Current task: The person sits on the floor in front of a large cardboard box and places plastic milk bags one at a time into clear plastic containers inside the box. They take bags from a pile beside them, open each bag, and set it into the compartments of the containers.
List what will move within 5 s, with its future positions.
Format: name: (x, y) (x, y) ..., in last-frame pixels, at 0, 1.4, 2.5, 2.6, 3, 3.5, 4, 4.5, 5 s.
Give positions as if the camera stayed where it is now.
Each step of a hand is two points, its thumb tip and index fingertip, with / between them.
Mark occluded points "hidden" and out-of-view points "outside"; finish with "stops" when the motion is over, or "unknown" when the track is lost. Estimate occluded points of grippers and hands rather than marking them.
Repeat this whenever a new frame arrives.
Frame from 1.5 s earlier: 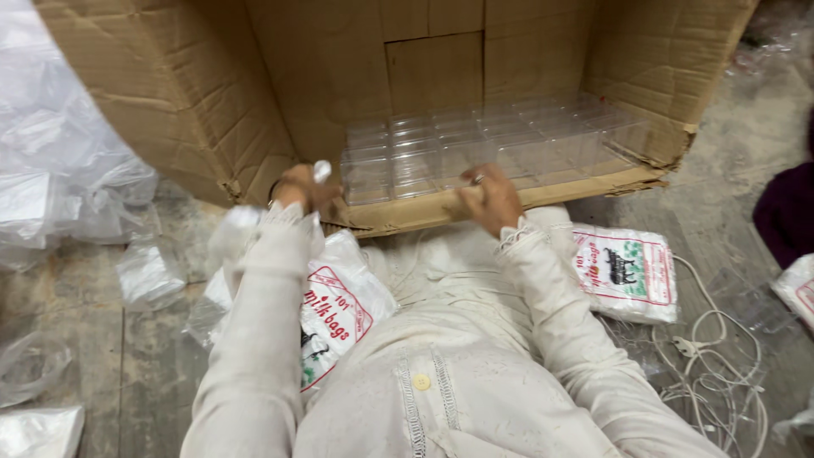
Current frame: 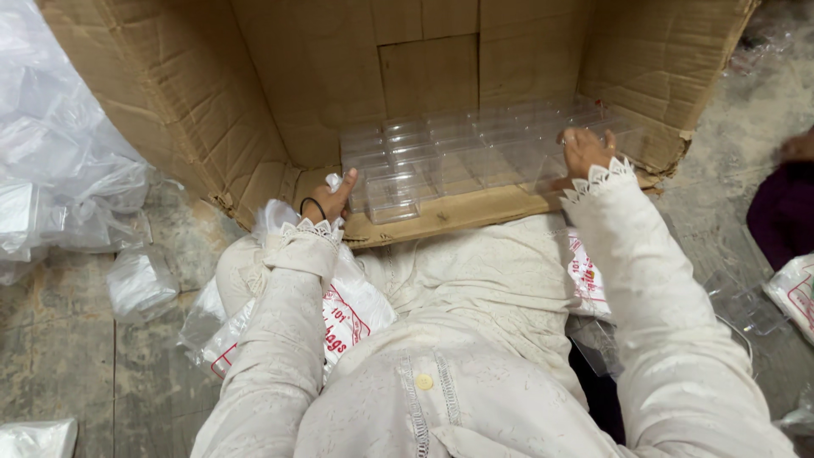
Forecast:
clear plastic container: (553, 159) (469, 179) (474, 199) stops
clear plastic container: (617, 146) (617, 146) (617, 146) (585, 126) (584, 130) (393, 216) stops
clear plastic container: hidden hidden hidden hidden hidden hidden (551, 141) (552, 134) (568, 111)
right hand: (553, 187)/(563, 137) (482, 177)/(504, 141) (518, 155)/(526, 126) (558, 131)/(572, 102) (578, 149)/(603, 107) (402, 222)/(400, 175) (549, 144)/(555, 112) (533, 151)/(529, 114) (569, 141)/(587, 91)

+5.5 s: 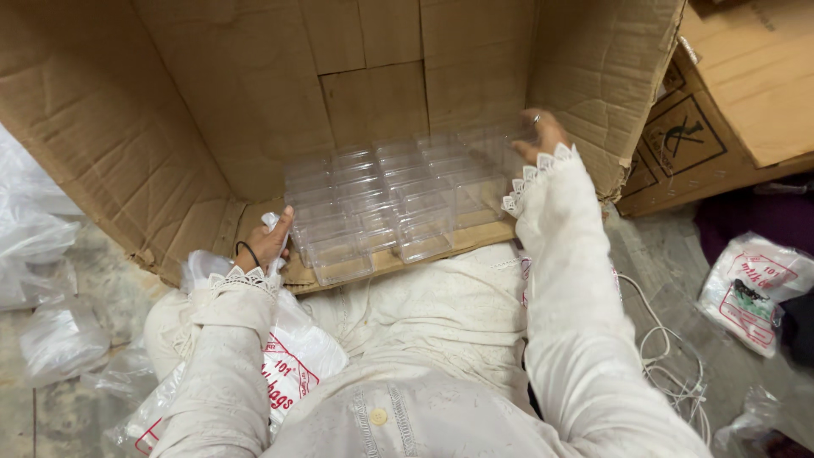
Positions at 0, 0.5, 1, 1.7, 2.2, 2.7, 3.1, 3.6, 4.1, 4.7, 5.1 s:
bunch of thin plastic bags: (214, 265) (215, 266) (219, 258) (211, 276) (207, 281) (195, 282) (211, 296) (253, 293) (266, 305) (239, 295) (292, 272)
clear plastic container: (502, 155) (549, 141) (447, 228) (434, 230) stops
clear plastic container: hidden hidden (495, 150) (481, 150) (477, 145) (533, 207) (497, 217) (485, 218) stops
clear plastic container: hidden hidden (518, 148) (518, 148) (518, 148) (518, 148) (518, 148) (517, 150) (504, 152) (475, 159) hidden
left hand: (293, 205)/(294, 236) (295, 205)/(291, 238) (296, 201)/(294, 235) (290, 218)/(289, 247) (289, 223)/(280, 258) (280, 220)/(286, 235) (307, 256)/(284, 274) (293, 266)/(274, 283) (288, 284)/(277, 277) (269, 285)/(259, 267) (244, 257)/(263, 215)
right hand: (506, 148)/(516, 115) (550, 154)/(572, 125) (468, 227)/(489, 204) (498, 170)/(489, 153) (493, 170)/(480, 159) (547, 230)/(562, 167) (533, 219)/(547, 185) (519, 148)/(536, 120) (507, 158)/(513, 120) (523, 170)/(542, 145) (330, 312)/(330, 261)

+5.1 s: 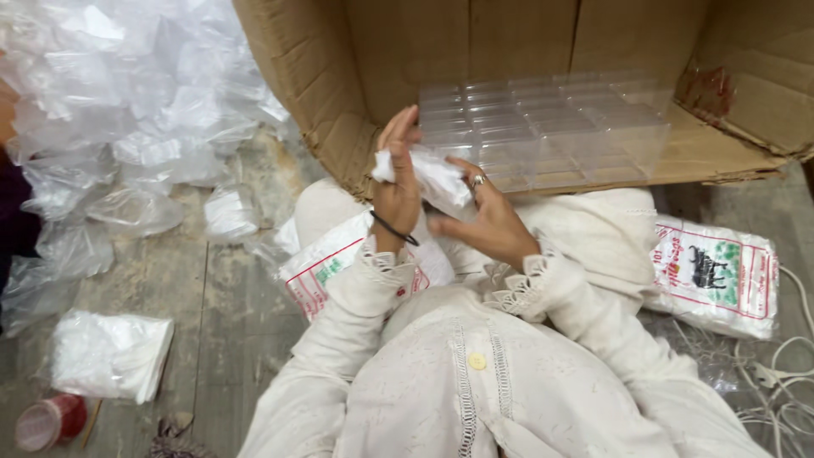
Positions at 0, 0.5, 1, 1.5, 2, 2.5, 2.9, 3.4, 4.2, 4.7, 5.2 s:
bunch of thin plastic bags: (422, 174) (423, 220) (424, 225) (430, 232) (445, 248) (449, 249) (443, 246) (436, 254) (443, 226) (363, 305) (289, 267)
thin clear plastic bag: hidden hidden hidden hidden hidden hidden hidden (452, 241) (427, 159) (364, 246) (239, 217)
left hand: (390, 147)/(407, 117) (416, 179)/(414, 169) (427, 194)/(418, 183) (435, 196)/(433, 194) (439, 219)/(445, 214) (445, 221)/(447, 221) (437, 210)/(433, 231) (433, 214)/(434, 238) (414, 141)/(420, 156) (338, 254)/(339, 244) (230, 227)/(260, 222)
right hand: (448, 220)/(455, 174) (448, 177)/(445, 180) (454, 184)/(450, 184) (455, 188)/(451, 193) (467, 192)/(466, 205) (473, 191)/(471, 208) (467, 203)/(461, 212) (455, 221)/(457, 230) (475, 145)/(475, 142) (381, 217)/(375, 216) (373, 213)/(371, 202)

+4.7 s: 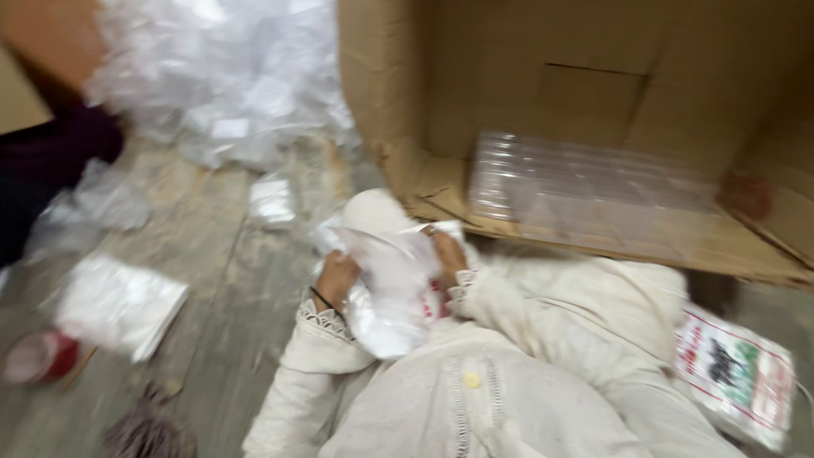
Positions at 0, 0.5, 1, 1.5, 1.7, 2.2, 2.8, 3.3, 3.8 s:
bunch of thin plastic bags: (375, 318) (314, 263) (321, 211) (429, 254) (441, 260) (454, 271) (412, 289) (493, 275) (479, 278)
thin clear plastic bag: (392, 261) (281, 205) (275, 196) stops
thin clear plastic bag: hidden hidden hidden hidden hidden (477, 270) (462, 309) (526, 228) (540, 242)
left hand: (365, 262)/(366, 253) (271, 211)/(297, 214) (289, 188)/(311, 180) (425, 201)/(427, 191) (445, 218)/(445, 212) (466, 221)/(460, 226) (436, 258)/(446, 264) (505, 211)/(501, 221) (501, 233)/(499, 240)
right hand: (416, 237)/(409, 234) (411, 231)/(411, 220) (414, 233)/(415, 210) (446, 236)/(460, 207) (480, 210)/(475, 210) (493, 224)/(485, 234) (526, 265)/(524, 264) (579, 202)/(581, 203) (542, 224)/(536, 232)

